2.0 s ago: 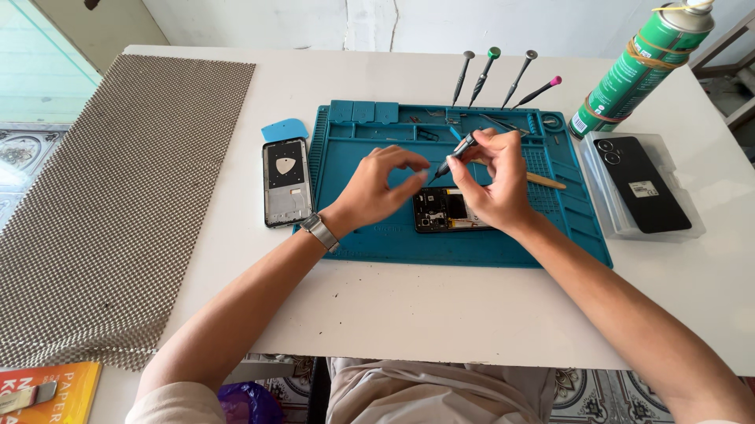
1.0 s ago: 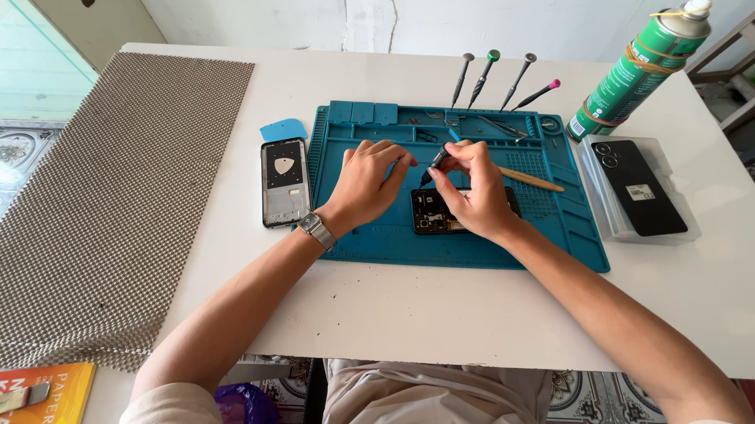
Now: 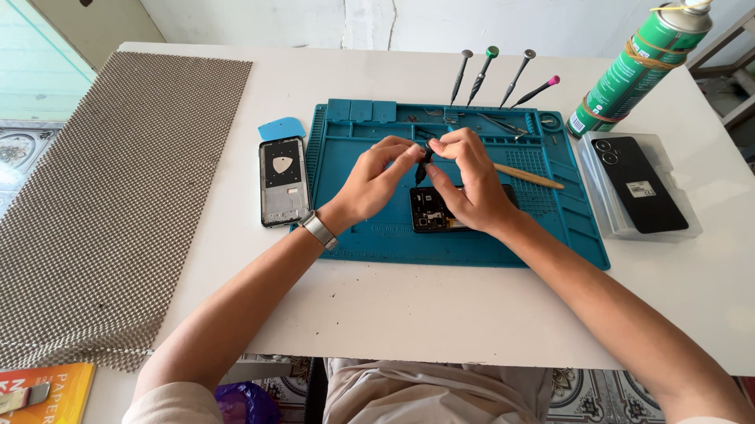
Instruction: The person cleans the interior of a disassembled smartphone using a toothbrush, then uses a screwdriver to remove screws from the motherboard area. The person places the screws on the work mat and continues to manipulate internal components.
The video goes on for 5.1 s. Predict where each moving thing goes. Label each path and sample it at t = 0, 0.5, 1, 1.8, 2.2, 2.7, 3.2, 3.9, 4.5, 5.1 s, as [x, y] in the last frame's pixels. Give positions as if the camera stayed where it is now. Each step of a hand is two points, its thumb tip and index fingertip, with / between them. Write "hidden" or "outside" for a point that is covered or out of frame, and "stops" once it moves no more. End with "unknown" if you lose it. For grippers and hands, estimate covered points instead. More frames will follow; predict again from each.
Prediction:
left hand: [414, 152]/[424, 156] [417, 168]/[423, 165] [429, 197]/[407, 163] [371, 175]/[397, 175] [393, 179]/[416, 159] [403, 140]/[405, 172] [401, 142]/[403, 171] [403, 145]/[417, 157] [381, 127]/[395, 166] [382, 122]/[391, 169]
right hand: [429, 168]/[437, 156] [424, 170]/[432, 161] [413, 174]/[433, 165] [413, 172]/[433, 157] [439, 171]/[437, 154] [439, 174]/[438, 160] [424, 185]/[425, 175] [437, 167]/[445, 157] [435, 174]/[442, 162] [434, 174]/[440, 163]

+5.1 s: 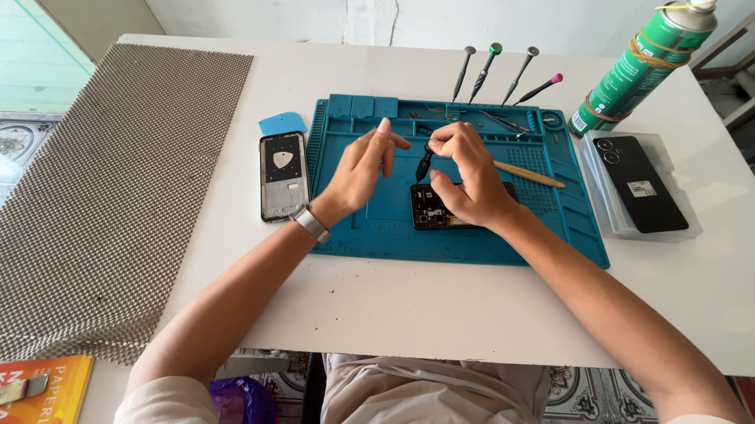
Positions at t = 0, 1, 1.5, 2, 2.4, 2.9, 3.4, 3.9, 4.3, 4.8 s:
dark precision screwdriver: [425, 160] [428, 160] [428, 159] [438, 151] [437, 151] [443, 144] [447, 145] [443, 155] [431, 165] [427, 163]
left hand: [383, 118]/[391, 166] [395, 146]/[417, 162] [387, 130]/[387, 166] [410, 181]/[410, 175] [411, 187]/[408, 179] [400, 184]/[402, 179] [362, 148]/[361, 147] [372, 155]/[372, 157] [379, 158]/[368, 154] [393, 146]/[391, 157]
right hand: [435, 171]/[441, 160] [435, 162]/[444, 153] [428, 156]/[444, 142] [444, 144]/[463, 134] [445, 143]/[465, 133] [452, 137]/[472, 131] [453, 137]/[470, 133] [446, 147]/[463, 137] [432, 159]/[446, 146] [423, 165]/[434, 153]

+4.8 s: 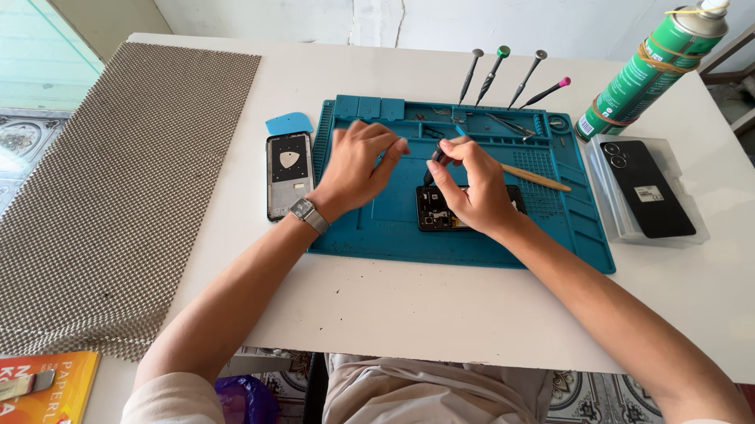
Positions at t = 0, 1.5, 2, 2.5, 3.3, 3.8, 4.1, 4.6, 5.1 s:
left hand: [400, 147]/[398, 158] [431, 192]/[432, 173] [421, 164]/[427, 154] [417, 151]/[425, 164] [402, 138]/[424, 160] [406, 146]/[425, 145] [394, 130]/[414, 138] [389, 128]/[418, 161] [385, 122]/[408, 140]
right hand: [431, 166]/[442, 155] [423, 171]/[435, 168] [428, 164]/[442, 164] [436, 163]/[449, 161] [430, 170]/[443, 166] [430, 172]/[442, 167] [438, 162]/[453, 161] [429, 173]/[441, 168] [440, 162]/[453, 161]

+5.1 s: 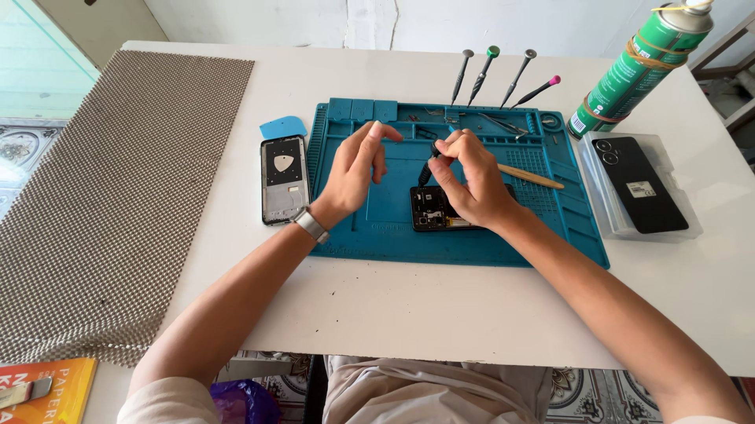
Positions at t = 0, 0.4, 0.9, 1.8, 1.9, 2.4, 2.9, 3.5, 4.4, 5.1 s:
dark precision screwdriver: [428, 166] [423, 170] [425, 167] [425, 168] [429, 165] [442, 158] [463, 157] [456, 170] stops
left hand: [376, 123]/[400, 141] [400, 152]/[426, 158] [388, 144]/[413, 141] [388, 142]/[409, 176] [371, 124]/[390, 178] [415, 195]/[417, 177] [395, 174]/[388, 170] [404, 178]/[397, 173] [412, 178]/[402, 174] [405, 142]/[422, 178]
right hand: [431, 162]/[444, 161] [422, 173]/[433, 169] [426, 169]/[438, 164] [422, 172]/[436, 167] [421, 171]/[438, 164] [443, 149]/[467, 139] [462, 149]/[486, 140] [452, 165]/[473, 155] [434, 181]/[457, 162] [449, 186]/[461, 169]

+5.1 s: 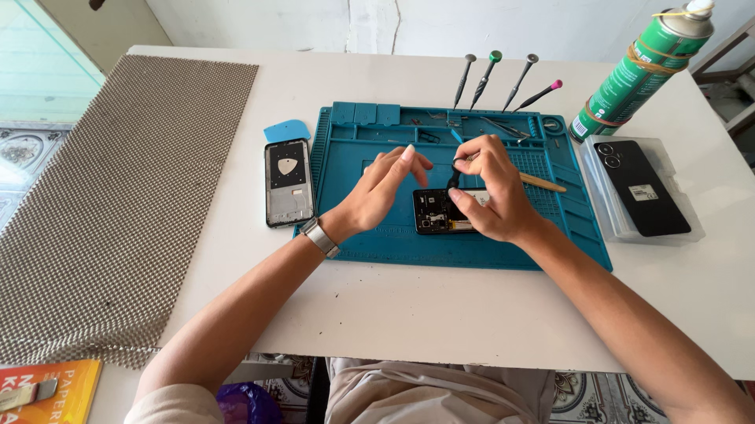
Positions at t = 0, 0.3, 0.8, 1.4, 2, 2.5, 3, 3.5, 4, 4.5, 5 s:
dark precision screwdriver: [455, 175] [450, 182] [452, 180] [458, 173] [461, 175] [457, 174] [457, 175] [466, 166] [461, 167] [435, 189] [433, 190]
left hand: [409, 146]/[425, 182] [417, 151]/[425, 182] [403, 144]/[424, 179] [391, 134]/[421, 169] [395, 140]/[412, 182] [411, 157]/[419, 184] [428, 206]/[432, 200] [437, 216]/[436, 202] [432, 210]/[429, 202] [387, 177]/[387, 175] [412, 179]/[411, 174]
right hand: [453, 191]/[465, 174] [449, 196]/[467, 183] [450, 192]/[467, 180] [455, 181]/[468, 170] [452, 187]/[471, 163] [449, 178]/[468, 156] [451, 180]/[468, 159] [463, 166]/[489, 147] [462, 164]/[490, 147] [432, 189]/[452, 173] [418, 199]/[442, 176]

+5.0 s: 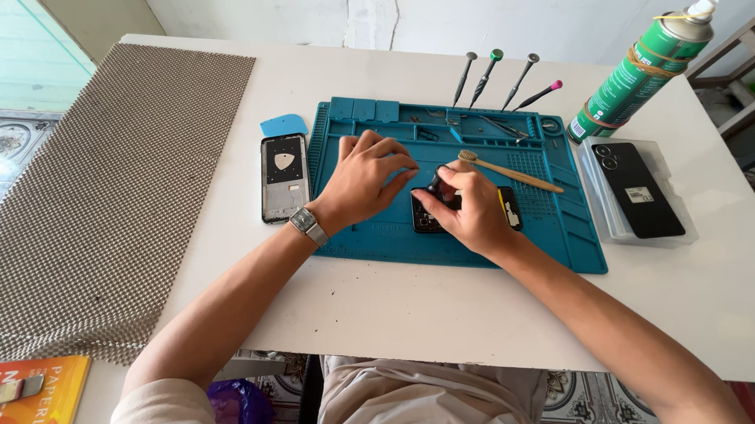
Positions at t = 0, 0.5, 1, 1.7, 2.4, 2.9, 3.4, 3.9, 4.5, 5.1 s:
dark precision screwdriver: [433, 188] [430, 186] [430, 186] [429, 188] [434, 186] [432, 188] [427, 191] [431, 186] [428, 185] [448, 169]
left hand: [411, 177]/[411, 172] [428, 199]/[434, 185] [429, 205]/[434, 186] [430, 207]/[422, 193] [429, 182]/[435, 186] [413, 156]/[396, 192] [406, 159]/[420, 175] [406, 160]/[423, 173] [393, 139]/[383, 189] [415, 188]/[422, 189]
right hand: [418, 197]/[443, 174] [428, 193]/[438, 176] [429, 193]/[440, 177] [429, 194]/[439, 178] [437, 191]/[449, 178] [428, 202]/[442, 186] [418, 211]/[432, 194] [425, 195]/[440, 183] [430, 196]/[438, 172] [445, 176]/[467, 153]

